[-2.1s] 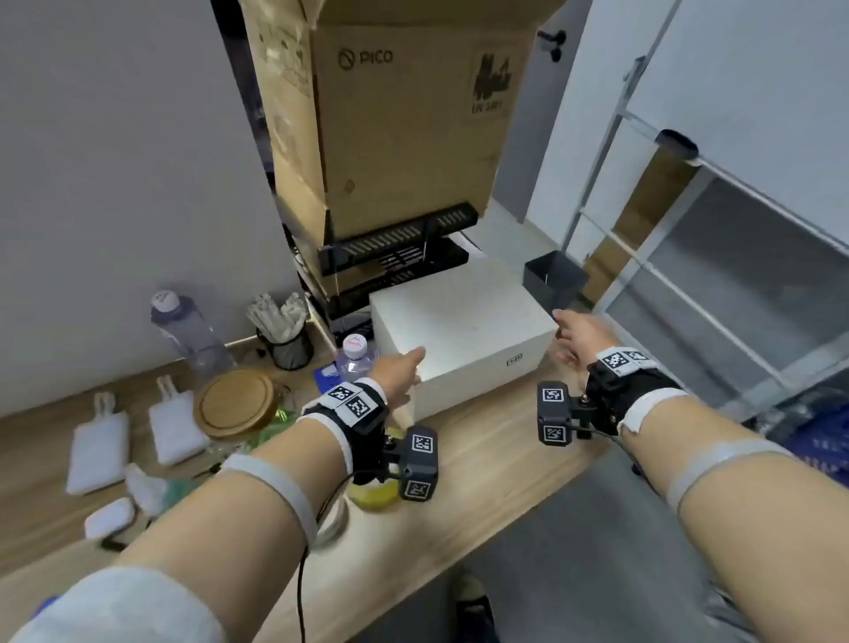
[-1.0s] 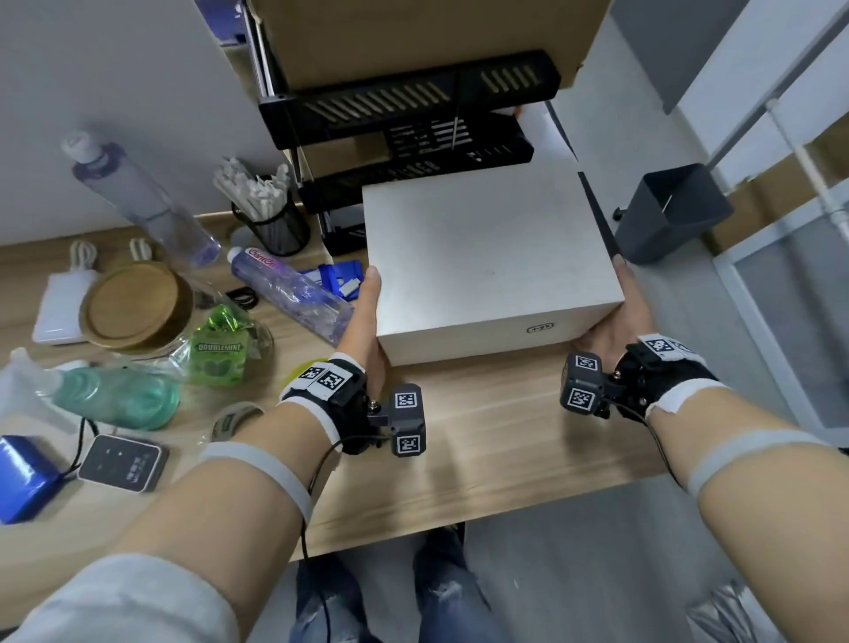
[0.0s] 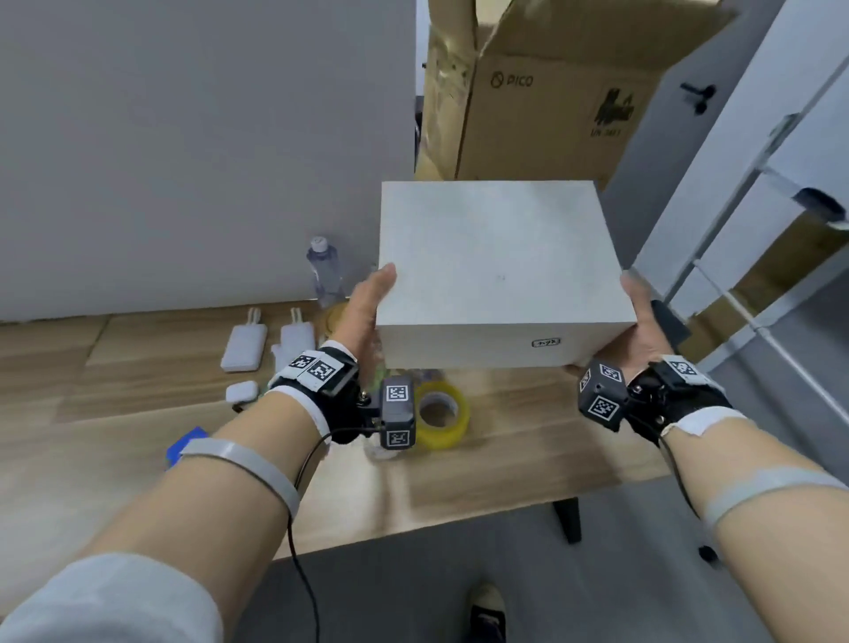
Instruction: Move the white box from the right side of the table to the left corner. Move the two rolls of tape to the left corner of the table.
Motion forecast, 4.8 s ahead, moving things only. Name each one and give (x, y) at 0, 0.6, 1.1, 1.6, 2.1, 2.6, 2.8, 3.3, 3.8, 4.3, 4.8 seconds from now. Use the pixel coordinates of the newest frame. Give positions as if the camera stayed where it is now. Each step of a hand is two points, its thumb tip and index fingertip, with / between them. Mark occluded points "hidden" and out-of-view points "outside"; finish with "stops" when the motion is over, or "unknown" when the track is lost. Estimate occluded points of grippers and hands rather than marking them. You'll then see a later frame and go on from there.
white box: (501, 272) outside outside outside outside outside outside outside stops
left hand: (397, 266)/(399, 277) outside outside outside outside outside outside outside outside (37, 434)/(61, 439) (301, 452)/(321, 435)
right hand: (625, 272)/(572, 283) (50, 263)/(53, 296) outside outside outside outside outside outside outside (60, 524)/(96, 518) (340, 489)/(353, 484)

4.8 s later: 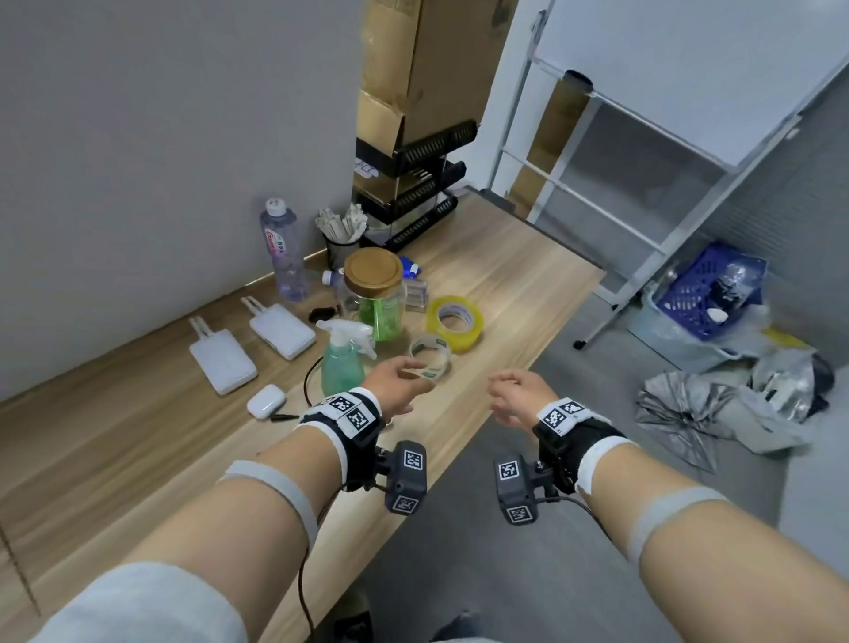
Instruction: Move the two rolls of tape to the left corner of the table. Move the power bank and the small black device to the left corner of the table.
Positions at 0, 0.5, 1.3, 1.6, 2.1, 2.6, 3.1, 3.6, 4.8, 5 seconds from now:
small clear tape roll: (428, 355) (434, 353) (371, 409) (236, 542) outside hidden outside outside hidden hidden
yellow tape roll: (454, 322) (455, 318) (417, 360) (331, 455) outside outside outside outside outside outside
left hand: (435, 385)/(429, 369) (459, 368)/(419, 324) (399, 413)/(350, 391) (274, 551)/(202, 525) outside unknown
right hand: (488, 389)/(486, 384) (466, 349)/(455, 292) (418, 380)/(413, 321) (328, 499)/(323, 409) outside outside outside outside (306, 620)/(334, 550) (362, 575)/(380, 519)

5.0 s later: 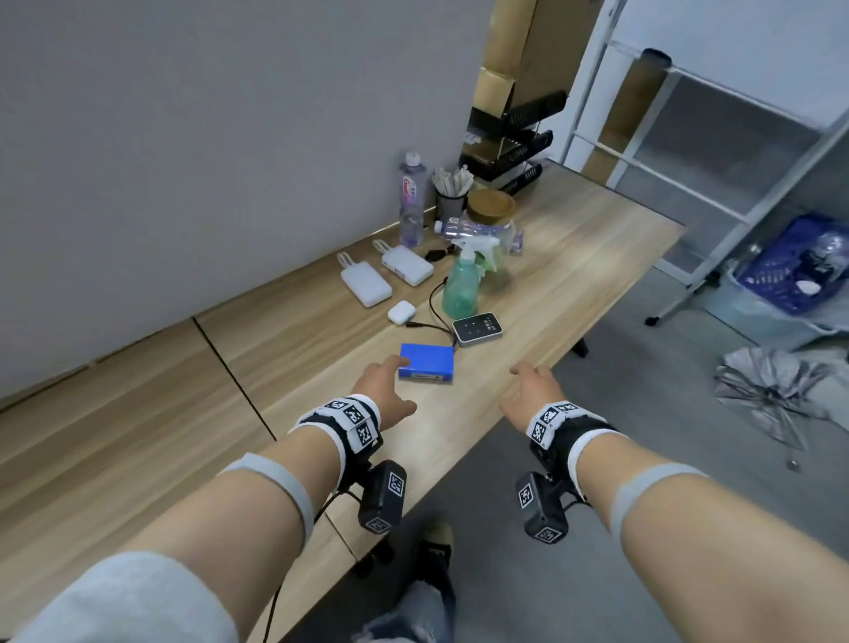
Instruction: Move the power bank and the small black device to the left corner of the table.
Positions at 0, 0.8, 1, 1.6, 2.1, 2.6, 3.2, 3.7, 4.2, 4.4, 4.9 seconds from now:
blue power bank with cable: (426, 362) (435, 359) (417, 348) (297, 390) outside outside outside outside outside outside outside
small black device: (476, 327) (468, 327) (461, 332) (344, 330) (103, 504) outside (47, 466) (54, 423) (71, 416) stops
left hand: (412, 405)/(406, 363) (442, 376)/(429, 345) (434, 365)/(409, 342) (331, 388)/(248, 349) outside outside outside outside outside outside outside
right hand: (506, 403)/(513, 373) (483, 344)/(468, 314) (480, 349)/(465, 323) (359, 352)/(352, 323) (113, 553)/(103, 507) outside (31, 488)/(55, 451) (62, 445)/(61, 410) outside outside outside

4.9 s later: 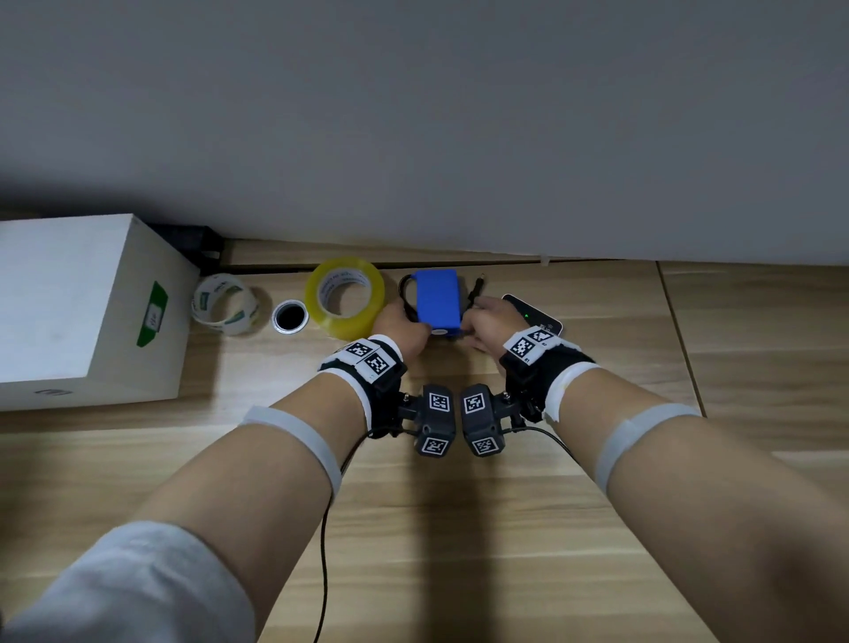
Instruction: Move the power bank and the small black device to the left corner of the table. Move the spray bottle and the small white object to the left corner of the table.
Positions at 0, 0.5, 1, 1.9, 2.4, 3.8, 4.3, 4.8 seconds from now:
left hand: (429, 330)/(424, 317) (488, 370)/(494, 348) outside outside outside outside outside outside/(72, 622)
right hand: (465, 328)/(468, 315) (576, 399)/(563, 384) outside outside outside outside/(828, 604) outside/(492, 619) (219, 616)/(226, 521)

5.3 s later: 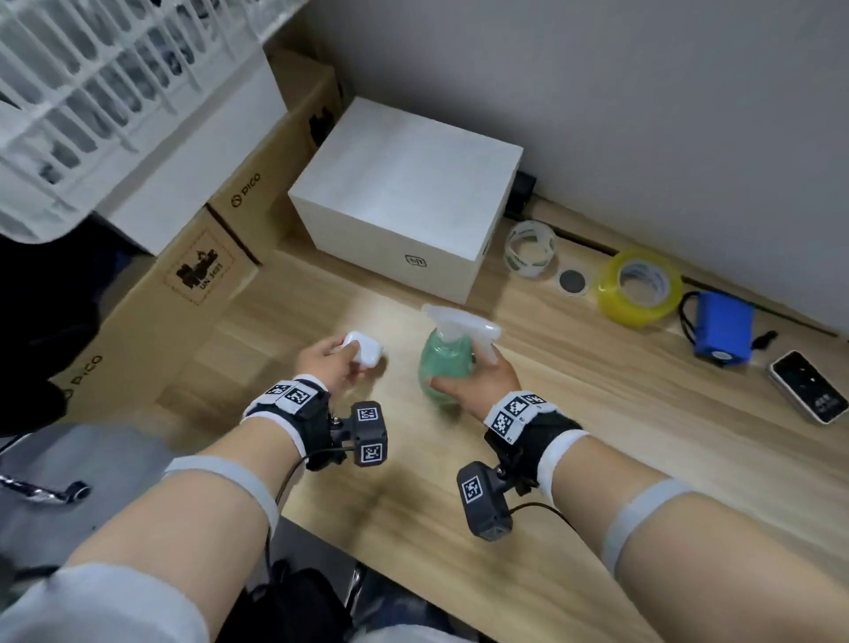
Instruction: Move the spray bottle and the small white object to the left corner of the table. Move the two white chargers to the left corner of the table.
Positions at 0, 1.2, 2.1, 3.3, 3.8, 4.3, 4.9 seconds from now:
green spray bottle: (448, 358) (411, 299) stops
small white earbud case: (362, 349) (339, 299) stops
white charger with loop cable: outside outside outside outside outside (722, 568) (509, 429)
white charger with loop cable: outside outside outside outside outside outside (683, 466)
left hand: (357, 348)/(354, 338) (727, 482)/(737, 485) outside outside outside outside (617, 504)/(530, 465)
right hand: (431, 380)/(455, 347) outside outside outside outside outside (656, 482)/(689, 454)

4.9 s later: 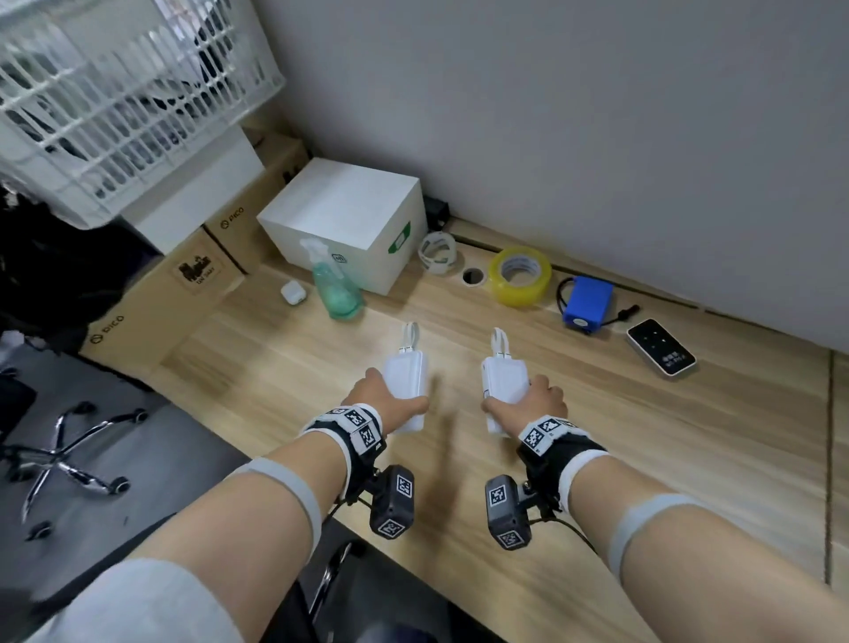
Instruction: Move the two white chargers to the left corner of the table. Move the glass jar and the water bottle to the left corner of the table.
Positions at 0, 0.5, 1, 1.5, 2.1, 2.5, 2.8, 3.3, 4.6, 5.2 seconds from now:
white charger with loop cable: (406, 384) (408, 338) (412, 309) (426, 320) stops
white charger with loop cable: (504, 388) (480, 356) (465, 329) (470, 335) stops
left hand: (431, 403)/(387, 388) (418, 351)/(387, 331) (416, 321)/(386, 298) (469, 327)/(456, 300) outside outside outside unknown
right hand: (484, 402)/(528, 390) (459, 369)/(506, 356) (440, 333)/(489, 335) (519, 353)/(571, 364) outside unknown

